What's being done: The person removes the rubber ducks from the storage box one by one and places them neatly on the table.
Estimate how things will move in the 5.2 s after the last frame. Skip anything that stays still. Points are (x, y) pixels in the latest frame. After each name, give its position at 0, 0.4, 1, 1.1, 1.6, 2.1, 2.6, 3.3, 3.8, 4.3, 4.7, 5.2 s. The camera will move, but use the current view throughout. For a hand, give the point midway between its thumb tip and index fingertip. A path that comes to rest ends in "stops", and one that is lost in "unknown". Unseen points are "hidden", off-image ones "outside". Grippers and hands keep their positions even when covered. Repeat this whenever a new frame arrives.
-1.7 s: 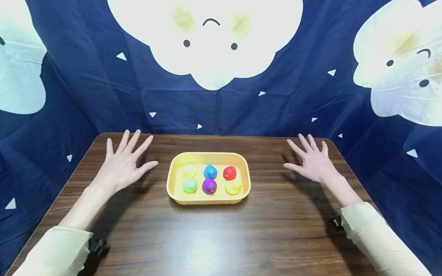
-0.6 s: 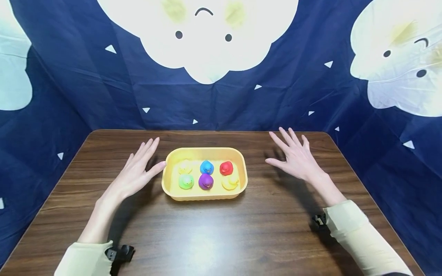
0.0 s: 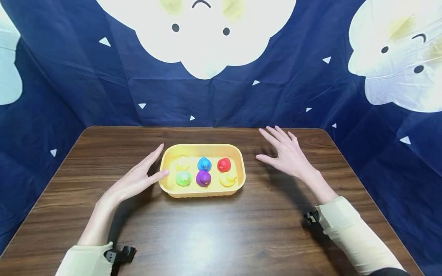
right hand: (254, 144) (247, 144) (241, 146) (239, 147) (229, 150) (221, 154) (215, 158) (214, 163) stops

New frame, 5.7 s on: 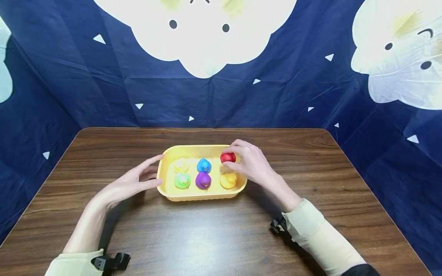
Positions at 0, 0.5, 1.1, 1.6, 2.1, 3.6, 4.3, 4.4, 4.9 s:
red rubber duck: (228, 158) (237, 156) (252, 153) (258, 155) (260, 157) (258, 162) stops
right hand: (218, 159) (226, 156) (244, 153) (251, 154) (254, 157) (251, 163) stops

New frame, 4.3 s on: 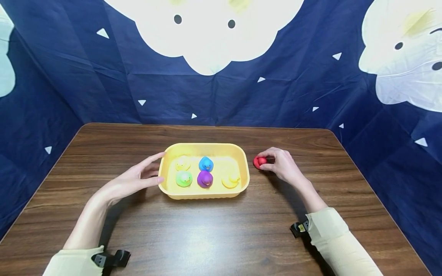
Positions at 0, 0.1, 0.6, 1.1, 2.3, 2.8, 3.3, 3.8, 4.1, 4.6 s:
right hand: (253, 163) (252, 162) (252, 161) (255, 155) (233, 160) (229, 169) (228, 176) (229, 179) stops

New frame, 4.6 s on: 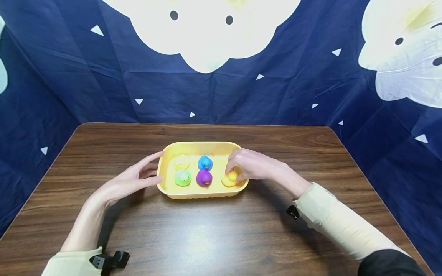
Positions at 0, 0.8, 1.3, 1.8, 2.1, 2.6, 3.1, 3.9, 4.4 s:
yellow rubber duck: (230, 178) (230, 171) (234, 166) (240, 161) (245, 159) (253, 158) (259, 157) (271, 154) (276, 154)
right hand: (227, 180) (225, 173) (229, 169) (236, 163) (240, 162) (248, 161) (254, 159) (263, 154) (270, 155)

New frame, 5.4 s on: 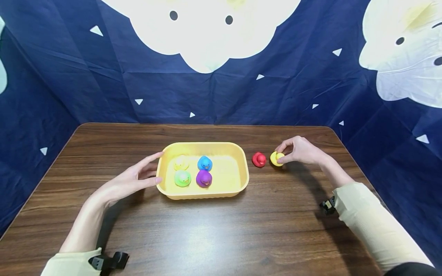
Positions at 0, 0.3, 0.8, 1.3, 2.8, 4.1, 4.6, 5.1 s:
right hand: (272, 160) (271, 160) (271, 161) (271, 161) (266, 135) (229, 137) (215, 144) (208, 150)

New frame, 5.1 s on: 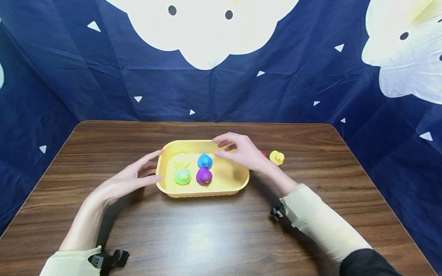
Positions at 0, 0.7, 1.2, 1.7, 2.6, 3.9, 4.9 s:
right hand: (208, 148) (199, 154) (197, 156) (197, 158) (197, 161) stops

